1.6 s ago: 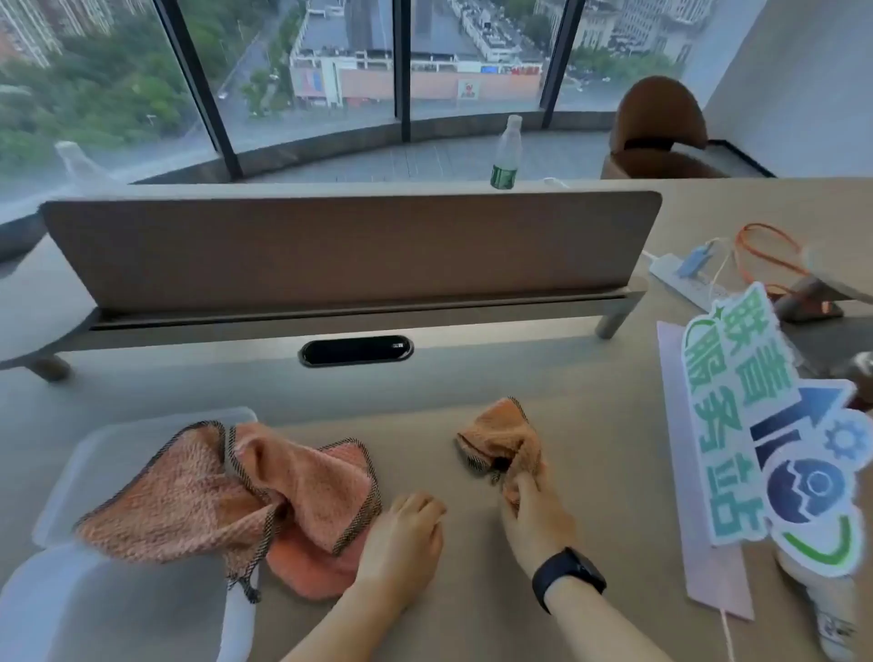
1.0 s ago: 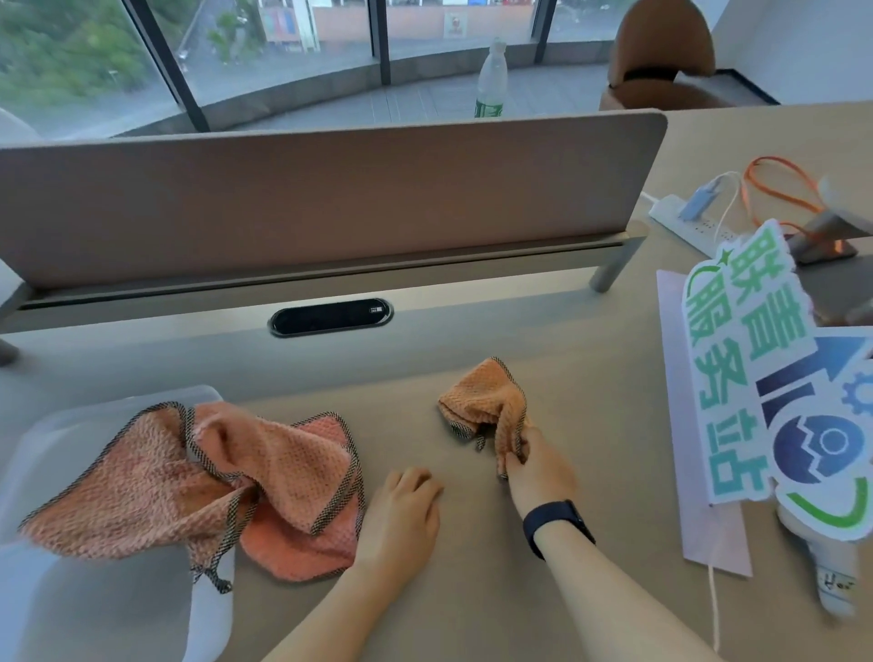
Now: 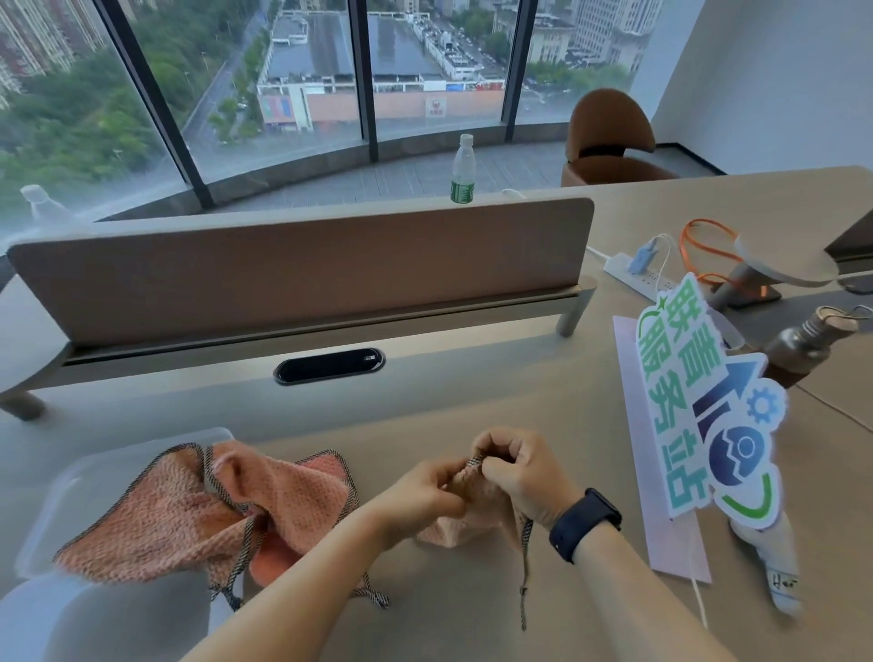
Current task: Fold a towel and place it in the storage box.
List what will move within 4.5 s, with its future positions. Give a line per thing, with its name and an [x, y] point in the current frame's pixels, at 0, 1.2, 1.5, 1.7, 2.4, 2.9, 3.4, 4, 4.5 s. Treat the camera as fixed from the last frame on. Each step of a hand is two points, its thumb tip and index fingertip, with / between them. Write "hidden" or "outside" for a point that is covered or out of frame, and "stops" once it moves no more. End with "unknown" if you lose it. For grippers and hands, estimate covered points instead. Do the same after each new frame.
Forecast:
tan-orange towel: [475, 510] [444, 486] [448, 545] [453, 539] [455, 528] [461, 532] [477, 523] [475, 533] [481, 547]
left hand: [454, 518]/[492, 487] [399, 490]/[380, 489] [383, 592]/[369, 581] [400, 524]/[386, 527] [392, 483]/[392, 487] [417, 542]/[420, 504] [420, 573]/[424, 556] [431, 652]/[435, 604] [437, 605]/[447, 597]
right hand: [482, 464]/[476, 470] [501, 467]/[488, 466] [500, 574]/[507, 584] [509, 533]/[516, 549] [519, 507]/[529, 509] [477, 453]/[468, 437] [459, 593]/[462, 586] [477, 638]/[479, 634] [489, 631]/[485, 609]

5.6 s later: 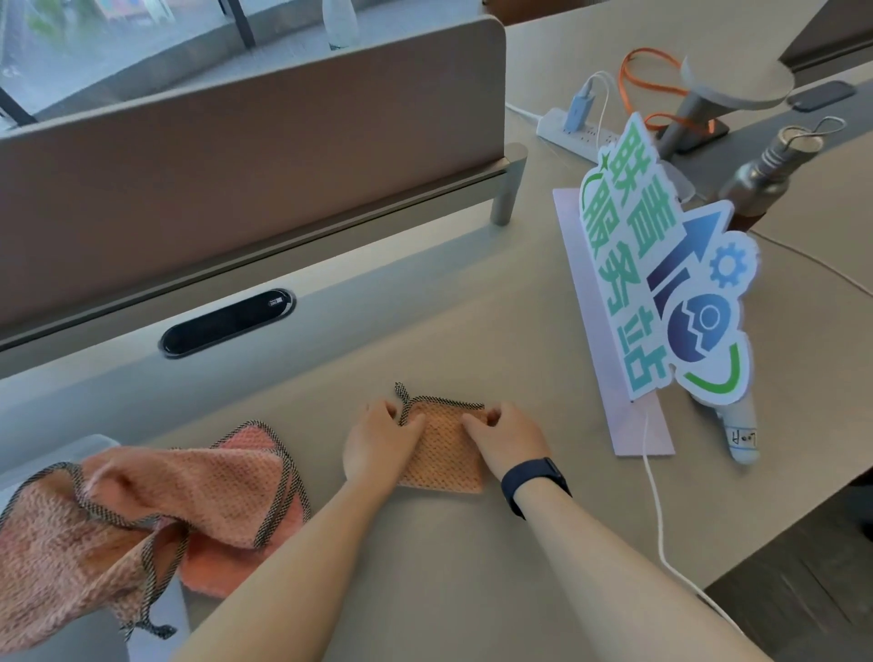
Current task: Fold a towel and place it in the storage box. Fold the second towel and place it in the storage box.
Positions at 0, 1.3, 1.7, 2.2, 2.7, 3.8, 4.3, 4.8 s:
tan-orange towel: [443, 448] outside outside outside outside stops
salmon-pink towel: [205, 489] [205, 489] [205, 489] [205, 489] [163, 492] [235, 464] [347, 450] [374, 372]
left hand: [421, 412]/[400, 418] outside outside outside outside [156, 465]/[163, 426] [221, 446]/[242, 443] [270, 442]/[281, 425]
right hand: [465, 414]/[481, 421] outside outside outside [108, 519]/[136, 536] [192, 462]/[177, 460] [339, 380]/[326, 389] [475, 350]/[462, 354]

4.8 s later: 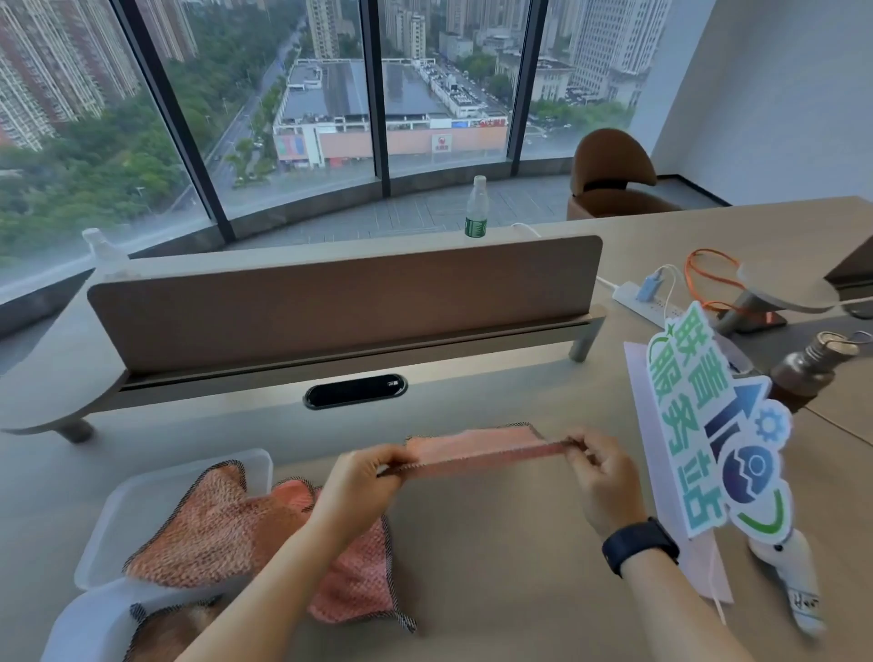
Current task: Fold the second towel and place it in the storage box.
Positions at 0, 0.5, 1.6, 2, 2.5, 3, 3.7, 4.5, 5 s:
salmon-pink towel: [475, 449] [486, 540] [486, 516] [466, 511] [464, 513] [466, 511] [474, 527] [476, 518] [474, 517]
left hand: [406, 476]/[420, 464] [433, 567]/[435, 565] [438, 526]/[448, 501] [437, 560]/[436, 551] [443, 606]/[444, 590] [450, 627]/[448, 592] [448, 573]/[450, 577] [451, 476]/[446, 491] [451, 513]/[441, 517]
right hand: [564, 444]/[557, 442] [571, 552]/[567, 565] [481, 529]/[481, 529] [486, 529]/[478, 515] [513, 625]/[491, 587] [500, 587]/[491, 578] [507, 566]/[498, 555] [497, 480]/[506, 493] [496, 507]/[501, 511]

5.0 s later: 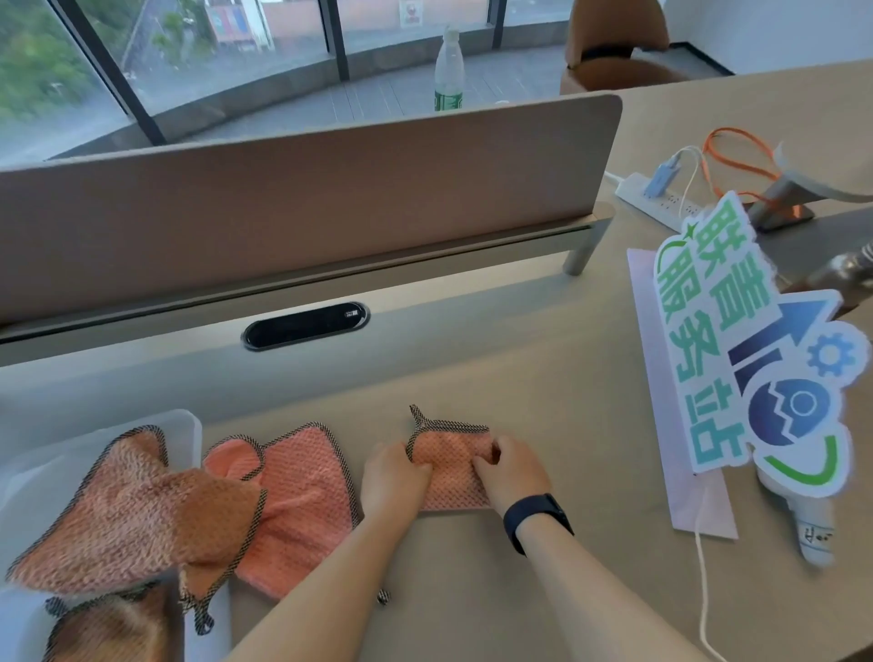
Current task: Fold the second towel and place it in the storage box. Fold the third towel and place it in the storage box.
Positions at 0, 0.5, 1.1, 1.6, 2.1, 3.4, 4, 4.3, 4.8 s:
salmon-pink towel: [452, 467] [414, 469] outside outside outside [105, 648] stops
orange-pink towel: [134, 519] [134, 519] [134, 519] [134, 519] [134, 519] [154, 518] [152, 515] [164, 506] [258, 412]
left hand: [425, 465]/[414, 469] [388, 464]/[364, 430] outside outside outside [90, 590]/[108, 567] [80, 544]/[89, 545] [116, 538]/[112, 504] [121, 403]/[138, 387]
right hand: [477, 455]/[483, 459] [444, 462]/[451, 455] [109, 645]/[108, 640] [116, 638]/[102, 629] [135, 661]/[135, 635] [190, 581]/[213, 617] [165, 580]/[182, 595] [219, 509]/[210, 510] [361, 383]/[339, 355]

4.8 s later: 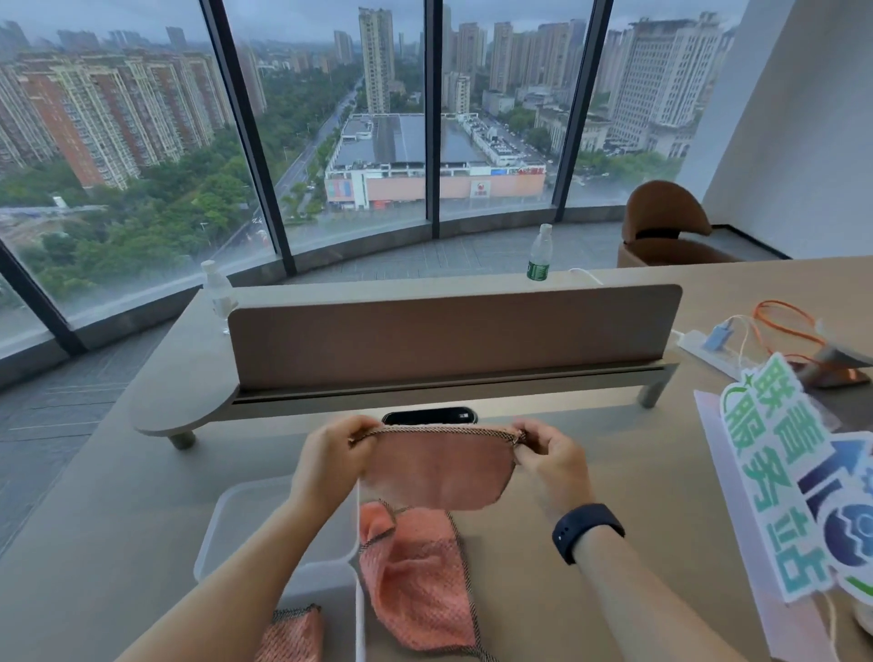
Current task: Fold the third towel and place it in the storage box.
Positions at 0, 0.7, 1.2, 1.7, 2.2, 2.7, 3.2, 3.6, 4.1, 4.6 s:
orange-pink towel: [436, 465] [568, 571] [563, 544] [552, 536] [550, 538] [540, 573] [542, 594] [546, 615] [552, 600] [547, 585]
left hand: [369, 441]/[383, 432] [513, 632]/[517, 635] [501, 523]/[505, 529] [489, 521]/[488, 495] [503, 597]/[531, 560] outside/[540, 619] outside/[539, 641] outside/[553, 659] outside [510, 550]/[504, 582]
right hand: [515, 452]/[506, 429] [662, 628]/[655, 645] [630, 512]/[619, 520] [609, 507]/[607, 491] [559, 555]/[550, 534] [588, 634]/[559, 614] outside outside [596, 641]/[586, 641] [567, 550]/[562, 560]

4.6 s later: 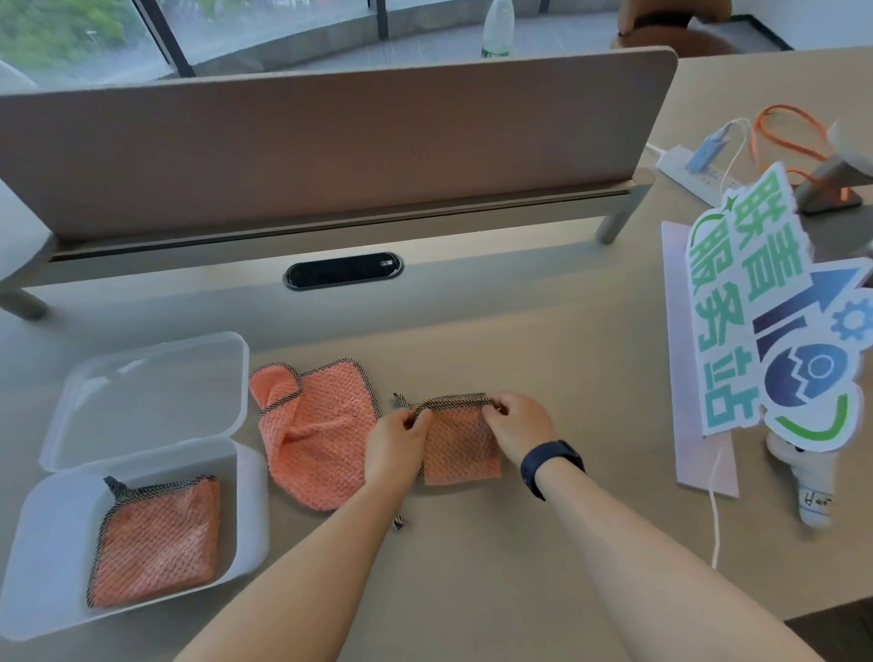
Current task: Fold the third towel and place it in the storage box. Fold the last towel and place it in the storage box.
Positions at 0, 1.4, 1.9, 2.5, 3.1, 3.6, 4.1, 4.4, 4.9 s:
orange-pink towel: [460, 441] [339, 435] [100, 551] [118, 556] [135, 559] [134, 547] stops
bright coral towel: [316, 434] [316, 434] [316, 434] [316, 434] [316, 434] [323, 429] [337, 437] [346, 435] [377, 394]
left hand: [423, 409]/[414, 440] [320, 426]/[289, 401] [83, 515]/[61, 501] [96, 521]/[83, 500] [153, 505]/[163, 492] [305, 503]/[314, 498] [362, 523]/[349, 519] [333, 499]/[340, 492] [282, 397]/[299, 380]
right hand: [487, 404]/[483, 413] [369, 409]/[375, 418] [151, 503]/[160, 512] [186, 499]/[184, 499] [180, 501]/[184, 504] [356, 518]/[363, 499] [389, 491]/[395, 486] [410, 488]/[404, 473] [451, 364]/[443, 357]

